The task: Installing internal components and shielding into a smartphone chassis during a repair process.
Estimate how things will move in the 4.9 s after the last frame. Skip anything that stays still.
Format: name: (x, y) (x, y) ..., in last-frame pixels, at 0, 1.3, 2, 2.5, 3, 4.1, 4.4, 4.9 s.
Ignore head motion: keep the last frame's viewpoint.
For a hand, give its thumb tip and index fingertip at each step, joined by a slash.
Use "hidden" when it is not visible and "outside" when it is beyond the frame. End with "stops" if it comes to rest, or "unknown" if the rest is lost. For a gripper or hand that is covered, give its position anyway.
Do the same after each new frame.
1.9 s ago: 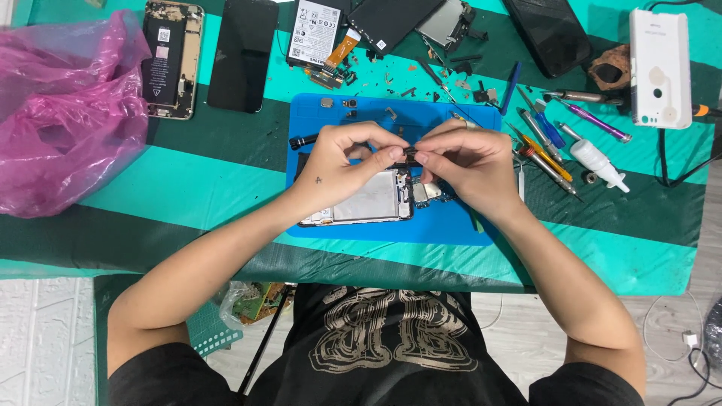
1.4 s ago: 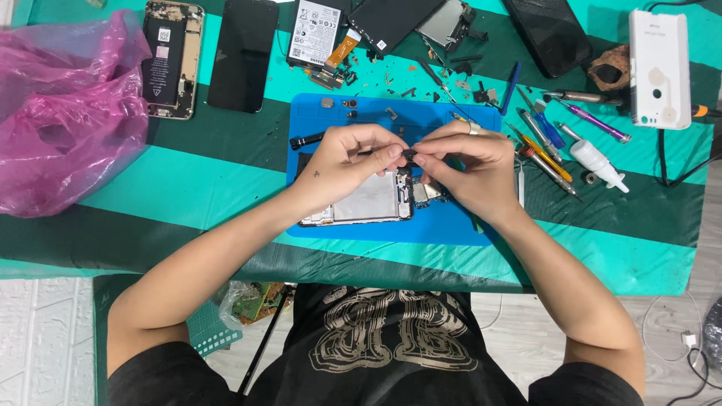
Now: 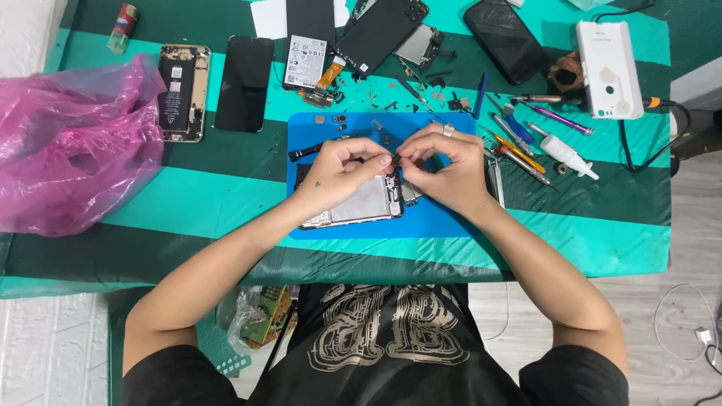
small black component: (396, 160) (378, 151) (381, 138) stops
green tweezers: (443, 189) (443, 189) (443, 189) (442, 190) (440, 182) (450, 177) (455, 181) (439, 143)
left hand: (389, 159)/(395, 158) (377, 152)/(382, 152) (371, 135)/(373, 136) (366, 141)/(371, 139) (367, 225)/(354, 175) (360, 226)/(359, 174) stops
right hand: (402, 156)/(401, 157) (403, 146)/(398, 150) (442, 146)/(431, 153) (442, 152)/(435, 159) (448, 136)/(444, 148) (455, 146)/(438, 163) (438, 161)/(435, 157) (442, 153)/(424, 139)

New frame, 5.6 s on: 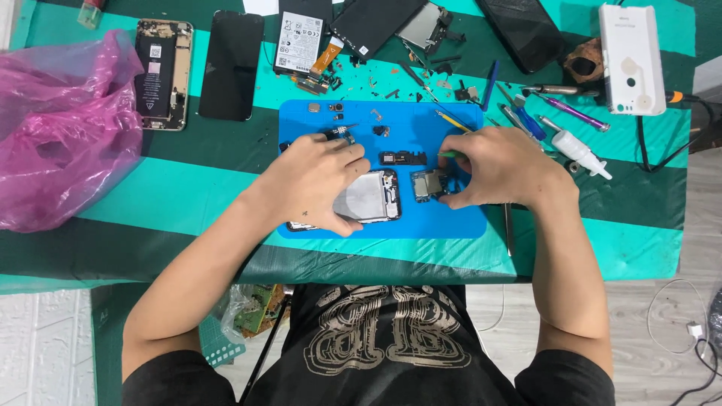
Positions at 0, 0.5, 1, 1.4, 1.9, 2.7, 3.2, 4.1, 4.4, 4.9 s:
silver and black smartphone chassis: (346, 197) (371, 196) stops
motherboard with silver shields: (433, 184) (456, 174) (456, 178) (457, 181) (457, 186) hidden hidden hidden hidden hidden
green tweezers: (453, 155) (476, 146) (442, 155) (443, 152) (444, 147) hidden hidden hidden (516, 148) (516, 148)
long black speaker module: (403, 159) (403, 159) (404, 158) (411, 156) stops
small blue circuit board: (338, 133) (344, 140) (349, 147) (353, 153) (357, 154) (375, 151) (387, 159) (388, 161) stops
left hand: (356, 229)/(356, 174) (392, 224)/(380, 178) (360, 149)/(356, 145) (344, 150)/(347, 145) (352, 150)/(357, 144) (374, 149)/(371, 147) (379, 165)/(390, 171) (379, 170)/(397, 169) (386, 168)/(398, 152) (389, 172)/(393, 154)
right hand: (450, 202)/(439, 164) (469, 189)/(464, 154) (427, 169)/(423, 153) (425, 167)/(433, 151) (430, 157)/(434, 144) (414, 147)/(408, 113) (412, 150)/(402, 145) (403, 168)/(406, 169) (406, 169)/(409, 169) (409, 166)/(415, 171)

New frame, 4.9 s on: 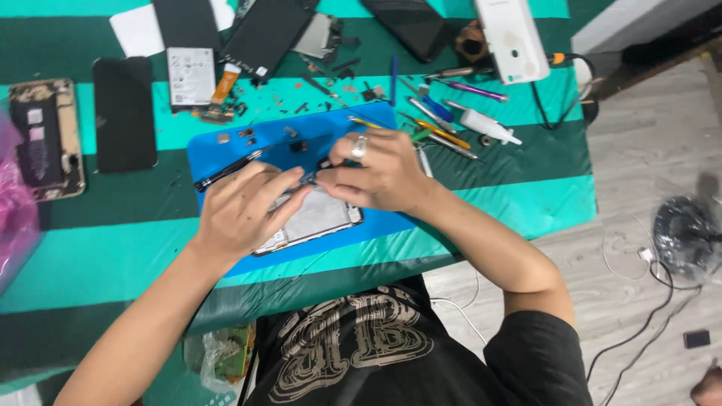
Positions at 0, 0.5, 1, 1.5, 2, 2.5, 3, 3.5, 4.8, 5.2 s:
small blue circuit board: (308, 178) (311, 182) (305, 182) (301, 183) (296, 178) (300, 179) (303, 180) (300, 181) (285, 172) hidden
left hand: (305, 188)/(302, 170) (308, 186)/(300, 170) (307, 192)/(291, 177) (291, 190)/(287, 185) (287, 186)/(285, 182) (284, 182)/(290, 180) (284, 185)/(295, 181) (284, 189)/(294, 189) (275, 165)/(279, 172) (311, 247)/(288, 200)
right hand: (317, 179)/(327, 182) (323, 176)/(325, 178) (319, 185)/(322, 183) (314, 186)/(319, 187) (316, 178)/(321, 181) (315, 174)/(315, 174) (313, 177)/(320, 180) (312, 180)/(318, 183) (329, 165)/(322, 168) (338, 166)/(318, 155)

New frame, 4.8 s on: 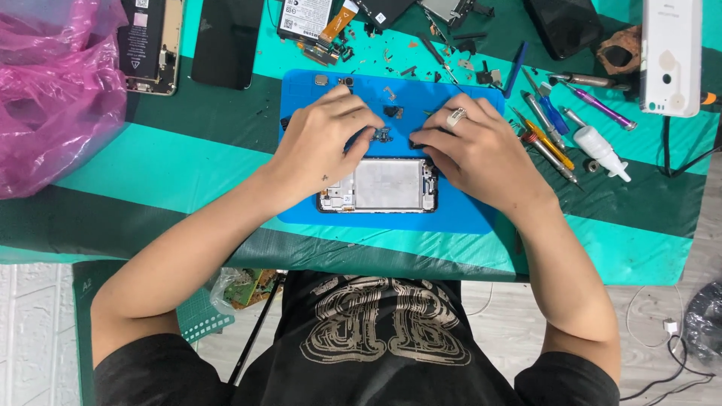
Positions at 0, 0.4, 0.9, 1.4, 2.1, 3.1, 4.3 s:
silver and black smartphone chassis: (377, 185) (378, 185) (376, 185) (395, 189) (411, 148) (391, 185) (391, 185)
long black speaker module: (417, 141) (435, 140) (451, 124) (489, 115) (464, 94) (405, 151) (393, 166)
left hand: (373, 125)/(375, 134) (381, 219)/(374, 165) (369, 214)/(395, 159) (380, 215)/(429, 170) (402, 169)/(408, 114) (396, 147)/(402, 146) (379, 154)/(387, 165)
right hand: (428, 141)/(422, 143) (436, 145)/(421, 128) (449, 132)/(435, 115) (477, 113)/(489, 86) (494, 84)/(504, 65) (410, 162)/(420, 140) (394, 175)/(396, 166)

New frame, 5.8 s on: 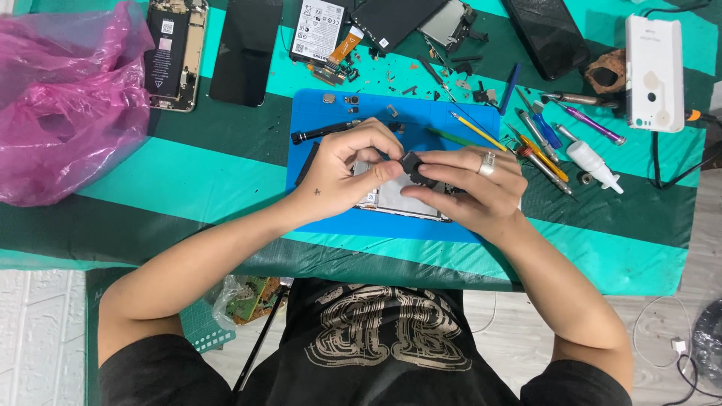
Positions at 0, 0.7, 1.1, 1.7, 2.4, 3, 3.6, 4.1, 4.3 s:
long black speaker module: (416, 169) (410, 143) (408, 151) (408, 153) (417, 143) (415, 150) (413, 155) stops
left hand: (402, 163)/(404, 160) (386, 140)/(389, 138) (389, 152)/(389, 139) (391, 148)/(393, 142) (394, 151)/(396, 130) (389, 146)/(391, 150) (391, 142)/(381, 152) stops
right hand: (407, 181)/(421, 172) (422, 163)/(433, 138) (418, 165)/(427, 146) (418, 163)/(427, 150) (415, 151)/(429, 126) (415, 150)/(417, 143) (413, 157)/(411, 149) stops

